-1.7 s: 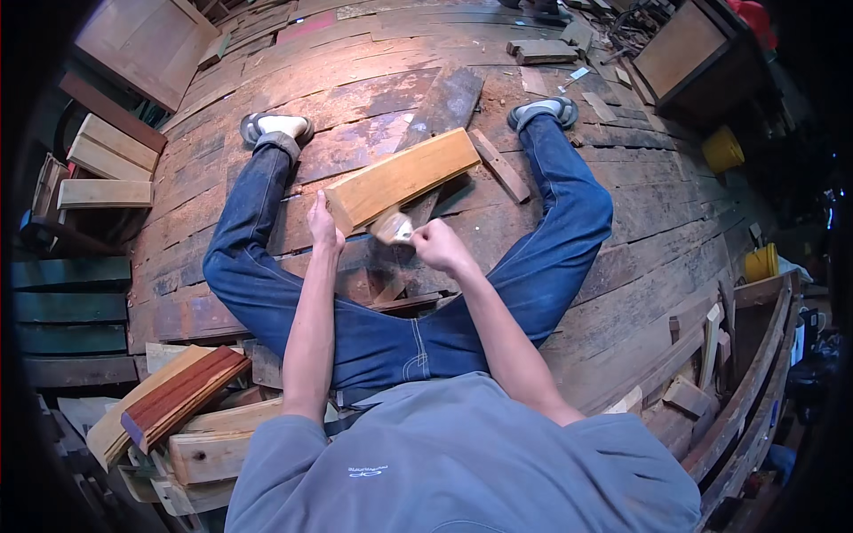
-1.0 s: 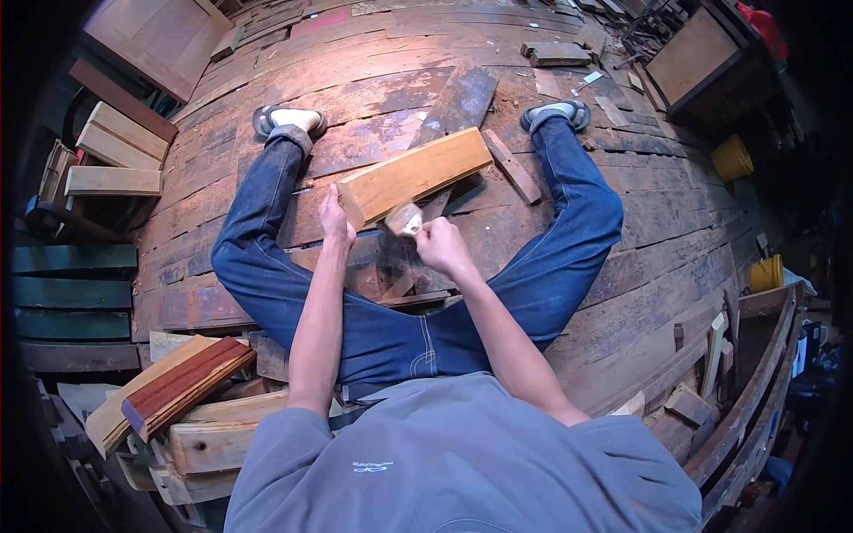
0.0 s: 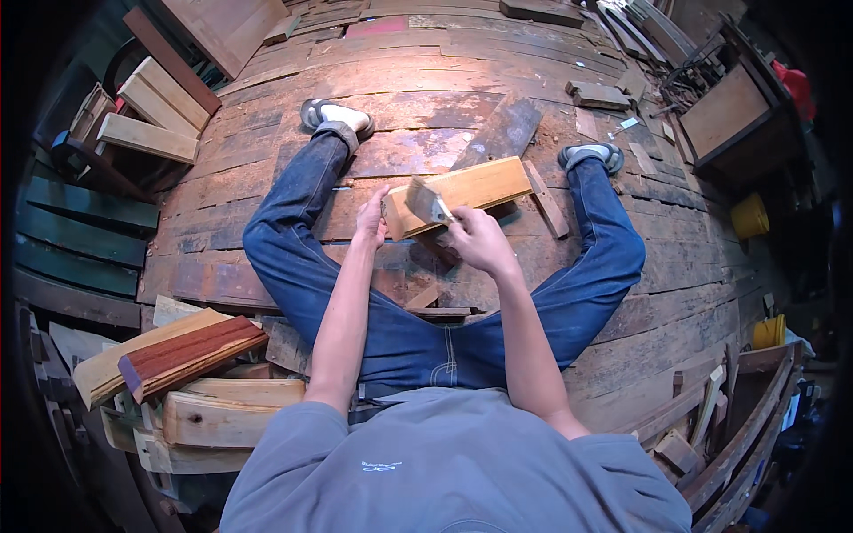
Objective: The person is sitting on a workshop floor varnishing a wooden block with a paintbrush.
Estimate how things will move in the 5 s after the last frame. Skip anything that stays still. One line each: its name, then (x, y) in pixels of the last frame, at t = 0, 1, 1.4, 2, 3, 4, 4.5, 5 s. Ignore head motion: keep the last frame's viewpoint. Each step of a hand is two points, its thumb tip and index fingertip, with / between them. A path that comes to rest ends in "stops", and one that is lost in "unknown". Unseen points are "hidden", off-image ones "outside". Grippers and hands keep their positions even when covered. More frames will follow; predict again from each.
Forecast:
light wooden block with moulded edge: (460, 196) (478, 200) (461, 201) (461, 207) (472, 170) (531, 133) stops
paintbrush: (435, 208) (531, 207) (530, 210) (532, 215) (540, 210) (596, 145) (592, 145) (616, 108)
left hand: (384, 185)/(391, 192) (454, 214)/(452, 220) (462, 226)/(466, 227) (438, 215)/(415, 229) (476, 160)/(458, 140) (516, 161)/(507, 143) stops
right hand: (453, 224)/(450, 221) (544, 231)/(535, 223) (542, 232)/(536, 221) (541, 234)/(534, 225) (549, 238)/(543, 226) (618, 193)/(618, 169) (635, 184)/(626, 158) (659, 133)/(646, 123)

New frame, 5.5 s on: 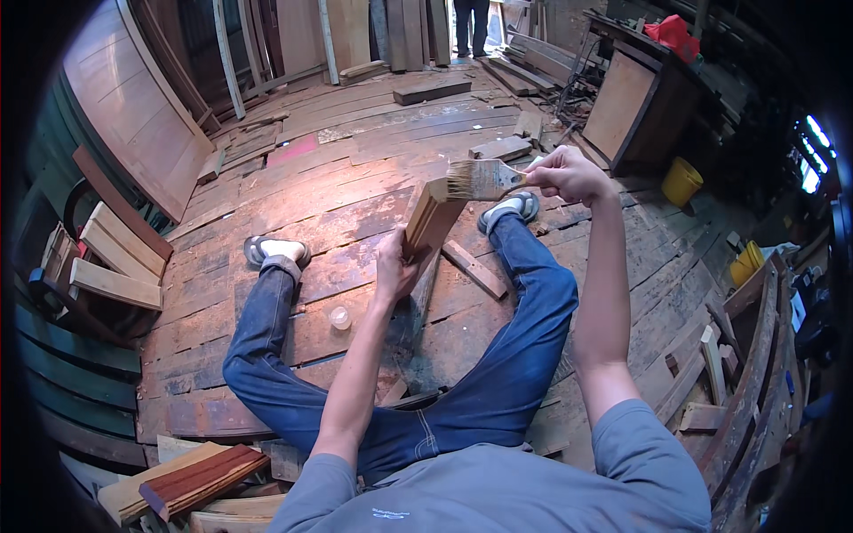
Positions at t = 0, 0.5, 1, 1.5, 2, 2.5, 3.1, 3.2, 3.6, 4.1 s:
light wooden block with moulded edge: (431, 224) (434, 216) (417, 219) (413, 218) (407, 221) (402, 224) (377, 227) (376, 225) (387, 229) (394, 227)
paintbrush: (494, 179) (497, 176) (461, 190) (447, 199) (432, 192) (414, 174) (403, 207) (406, 189) (408, 166) (438, 165)
left hand: (430, 248)/(417, 233) (428, 243)/(415, 230) (417, 240)/(402, 227) (416, 239)/(399, 225) (404, 238)/(394, 220) (401, 237)/(389, 219) (386, 230)/(369, 217) (384, 230)/(368, 218) (388, 240)/(376, 223) (395, 239)/(383, 224)
right hand: (529, 178)/(522, 180) (526, 187)/(522, 177) (504, 197)/(502, 196) (488, 202)/(481, 196) (472, 208)/(462, 199) (451, 203)/(433, 176) (443, 209)/(435, 202) (442, 187)/(437, 188) (442, 160)/(438, 168) (476, 158)/(472, 165)

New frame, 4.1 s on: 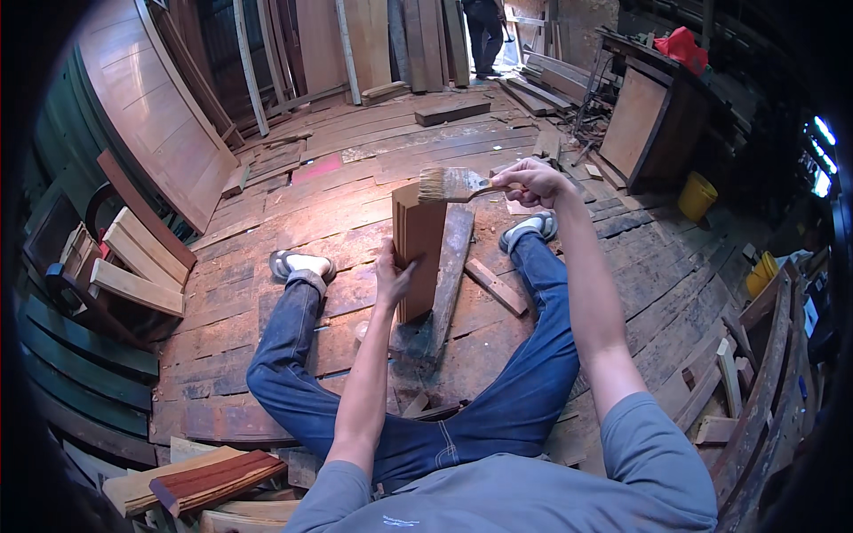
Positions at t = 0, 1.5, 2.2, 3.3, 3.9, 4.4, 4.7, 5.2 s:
paintbrush: (461, 185) (475, 158) (459, 214) (494, 169) (501, 179) (499, 180) (490, 178) (506, 201)
right hand: (497, 179)/(493, 185) (498, 166)/(498, 167) (488, 213)/(487, 209) (522, 161)/(521, 166) (530, 172)/(527, 175) (528, 176)/(526, 180) (521, 176)/(518, 179) (531, 205)/(529, 210)

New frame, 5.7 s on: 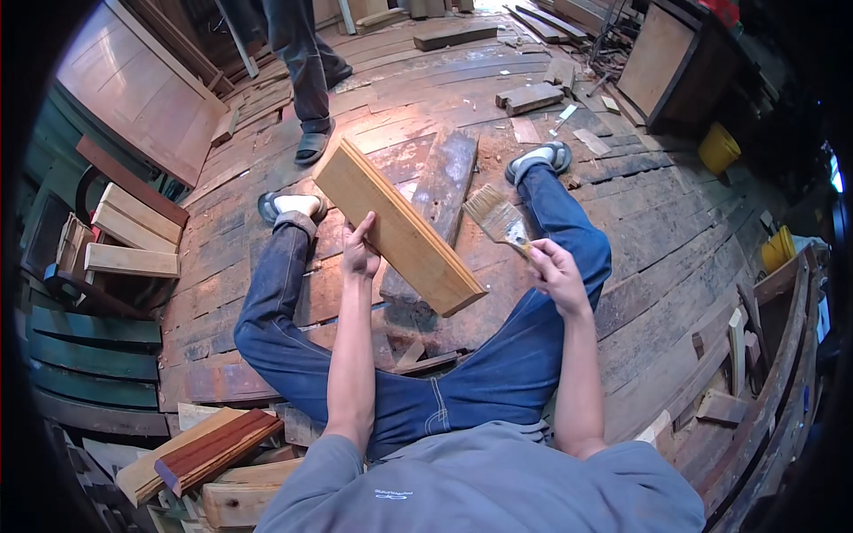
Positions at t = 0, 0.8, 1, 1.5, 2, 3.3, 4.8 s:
light wooden block with moulded edge: (399, 228) (407, 254) (398, 248) (398, 238) (417, 228) (431, 252) (418, 263)
paintbrush: (504, 224) (454, 240) (464, 234) (448, 231) (444, 192) (444, 227) (456, 204)
left hand: (369, 216)/(363, 204) (375, 235)/(385, 220) (367, 238)/(376, 220) (373, 234)/(379, 217) (392, 257)/(400, 245) (412, 316)/(381, 280) (417, 327)/(370, 283)
right hand: (532, 249)/(527, 252) (457, 280)/(470, 270) (459, 278)/(478, 268) (449, 269)/(468, 252) (480, 221)/(486, 204) (472, 233)/(474, 225) (466, 208)/(470, 208)

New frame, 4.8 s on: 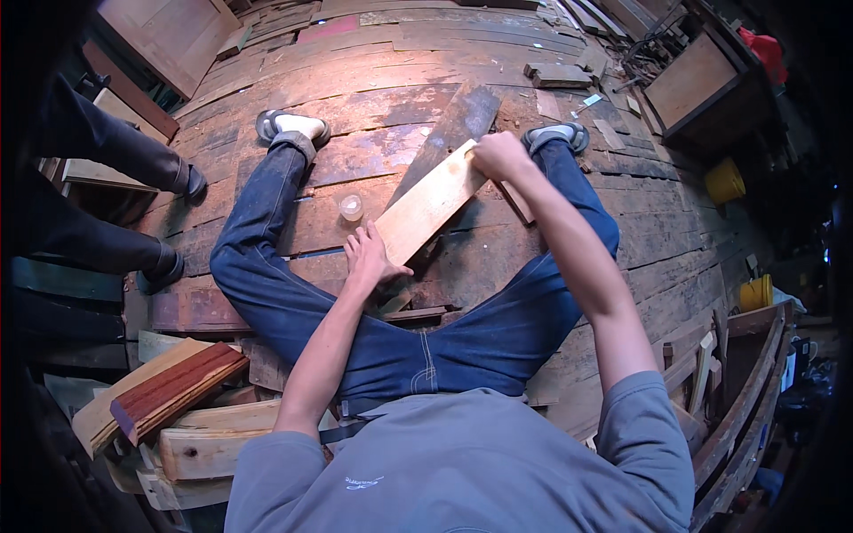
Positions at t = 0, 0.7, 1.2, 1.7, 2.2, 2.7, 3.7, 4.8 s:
paintbrush: (473, 156) (493, 156) (463, 181) (474, 157) (480, 146) (466, 146) (438, 154) (407, 171)
small clear plastic varnish cup: (350, 209) (350, 209) (350, 209) (350, 209) (350, 209) (349, 210) (352, 182) (388, 189)
left hand: (407, 274)/(365, 220) (406, 274)/(365, 220) (403, 273)/(364, 221) (405, 273)/(364, 222) (354, 231)/(317, 207) (364, 215)/(337, 197) (372, 192)/(349, 170) (417, 200)/(394, 173)
right hand: (483, 163)/(487, 163) (506, 149)/(513, 141) (470, 176)/(474, 173) (484, 148)/(494, 138) (502, 155)/(508, 169) (488, 156)/(490, 171) (466, 162)/(474, 163) (433, 163)/(438, 152)

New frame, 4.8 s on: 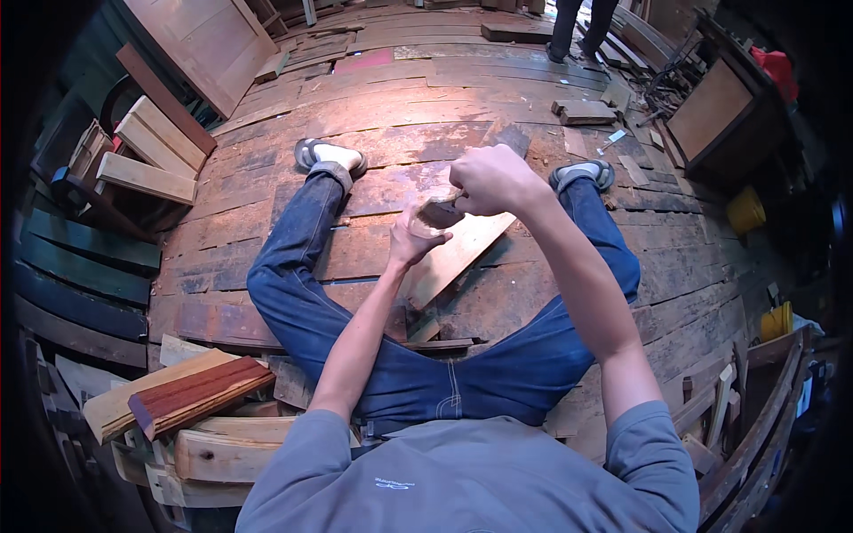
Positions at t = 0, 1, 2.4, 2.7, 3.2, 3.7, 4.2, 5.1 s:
paintbrush: (445, 208) (445, 222) (442, 218) (442, 218) (442, 216) (446, 207) (438, 200) (474, 227)
small clear plastic varnish cup: (426, 224) (436, 234) (433, 229) (434, 229) (430, 229) (431, 227) (425, 221) (382, 235)
left hand: (452, 235)/(430, 208) (458, 242)/(437, 217) (459, 236)/(433, 213) (460, 236)/(435, 212) (458, 235)/(434, 208) (451, 230)/(429, 208) (445, 225)/(421, 209) (403, 237)/(380, 228)
right hand: (469, 201)/(475, 190) (463, 206)/(463, 193) (463, 199)/(464, 192) (463, 199)/(465, 192) (469, 195)/(471, 186) (471, 196)/(477, 191) (470, 196)/(473, 196) (496, 225)/(502, 221)

